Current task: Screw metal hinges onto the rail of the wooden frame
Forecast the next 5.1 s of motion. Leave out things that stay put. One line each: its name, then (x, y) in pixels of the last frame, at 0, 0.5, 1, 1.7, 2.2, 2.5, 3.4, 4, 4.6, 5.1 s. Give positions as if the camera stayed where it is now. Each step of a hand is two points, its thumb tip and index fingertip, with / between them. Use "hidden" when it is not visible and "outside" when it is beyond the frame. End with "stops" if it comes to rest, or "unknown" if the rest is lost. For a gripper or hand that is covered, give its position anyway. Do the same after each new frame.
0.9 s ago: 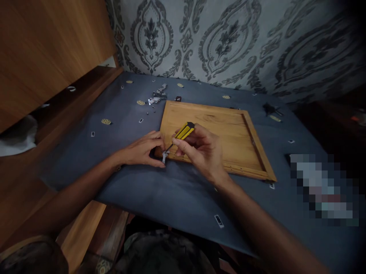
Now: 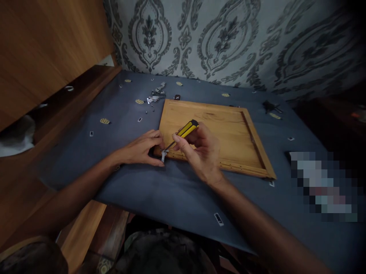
yellow and black screwdriver: (182, 135) (176, 134) (193, 129) (181, 134) (178, 136) (177, 135) (182, 135) (179, 135) (177, 134) (186, 133)
right hand: (169, 135)/(181, 137) (167, 140)/(172, 140) (177, 131)/(188, 137) (169, 135)/(181, 140) (167, 139)/(170, 140) (165, 133)/(182, 142) (170, 135)/(186, 143) (167, 137)/(177, 141) (165, 135)/(180, 142) (174, 132)/(188, 141)

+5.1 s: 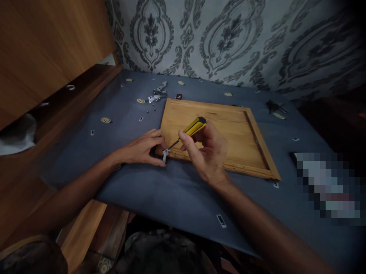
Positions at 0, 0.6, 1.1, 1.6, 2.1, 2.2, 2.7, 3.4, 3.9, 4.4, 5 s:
yellow and black screwdriver: (188, 132) (182, 135) (180, 134) (178, 134) (196, 129) (198, 126) (184, 133) (183, 133) (184, 133) (181, 133) (190, 132)
right hand: (177, 131)/(191, 140) (168, 137)/(182, 139) (165, 140)/(175, 142) (162, 136)/(177, 144) (179, 130)/(184, 134) (183, 126)/(187, 128) (171, 131)/(182, 141) (169, 133)/(183, 141) (171, 132)/(183, 141) (167, 133)/(180, 140) (176, 131)/(186, 139)

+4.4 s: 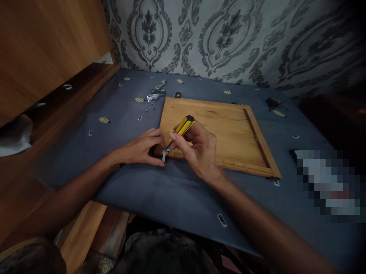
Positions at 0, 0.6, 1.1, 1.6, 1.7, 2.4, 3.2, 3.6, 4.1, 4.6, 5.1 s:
yellow and black screwdriver: (180, 132) (190, 131) (187, 132) (181, 131) (180, 130) (204, 119) (183, 130) (178, 130) (171, 134) (173, 134) (191, 127)
left hand: (167, 166)/(162, 152) (167, 166)/(163, 152) (166, 166)/(164, 151) (167, 166)/(166, 152) (167, 165)/(166, 152) (167, 166)/(164, 152) (169, 165)/(163, 151) (167, 164)/(169, 149) (164, 161)/(171, 151) (168, 165)/(165, 154) (168, 166)/(162, 152)
right hand: (166, 132)/(179, 139) (175, 129)/(185, 138) (172, 133)/(181, 140) (168, 137)/(174, 143) (168, 137)/(174, 142) (186, 123)/(195, 134) (171, 132)/(178, 142) (167, 137)/(178, 142) (162, 140)/(168, 143) (164, 138)/(173, 146) (176, 130)/(186, 138)

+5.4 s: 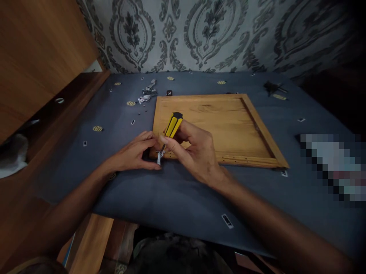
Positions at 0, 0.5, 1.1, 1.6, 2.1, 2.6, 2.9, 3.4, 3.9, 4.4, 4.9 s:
yellow and black screwdriver: (172, 131) (168, 132) (168, 131) (171, 130) (167, 132) (163, 134) (172, 131) stops
right hand: (156, 137)/(165, 142) (155, 138)/(168, 145) (157, 136)/(173, 145) (159, 135)/(177, 145) (155, 136)/(171, 145) (149, 138)/(169, 143) (155, 132)/(176, 142) (158, 134)/(170, 138) stops

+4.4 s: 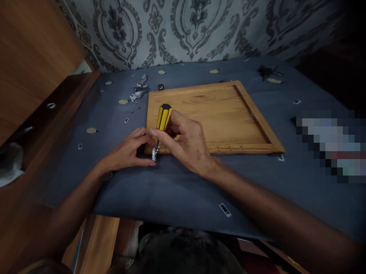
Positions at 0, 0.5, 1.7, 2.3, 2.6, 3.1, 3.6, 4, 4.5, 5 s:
yellow and black screwdriver: (162, 124) (162, 125) (155, 126) (153, 128) (153, 130) (154, 128) (146, 128) (160, 120) (183, 107) (174, 115)
right hand: (146, 130)/(165, 134) (146, 130)/(162, 134) (143, 135)/(158, 139) (140, 135)/(159, 141) (137, 138)/(156, 143) (137, 129)/(144, 128) (120, 79)/(140, 127) (97, 80)/(132, 127) (182, 33)/(198, 98) (171, 26)/(181, 111)

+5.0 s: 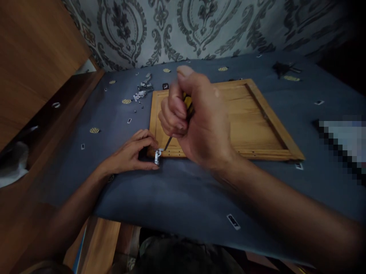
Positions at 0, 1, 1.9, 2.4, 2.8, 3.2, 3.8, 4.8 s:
yellow and black screwdriver: (180, 120) (165, 124) (182, 105) (174, 115) (165, 124) (164, 127) stops
right hand: (179, 13)/(188, 115) (152, 63)/(166, 128) unknown

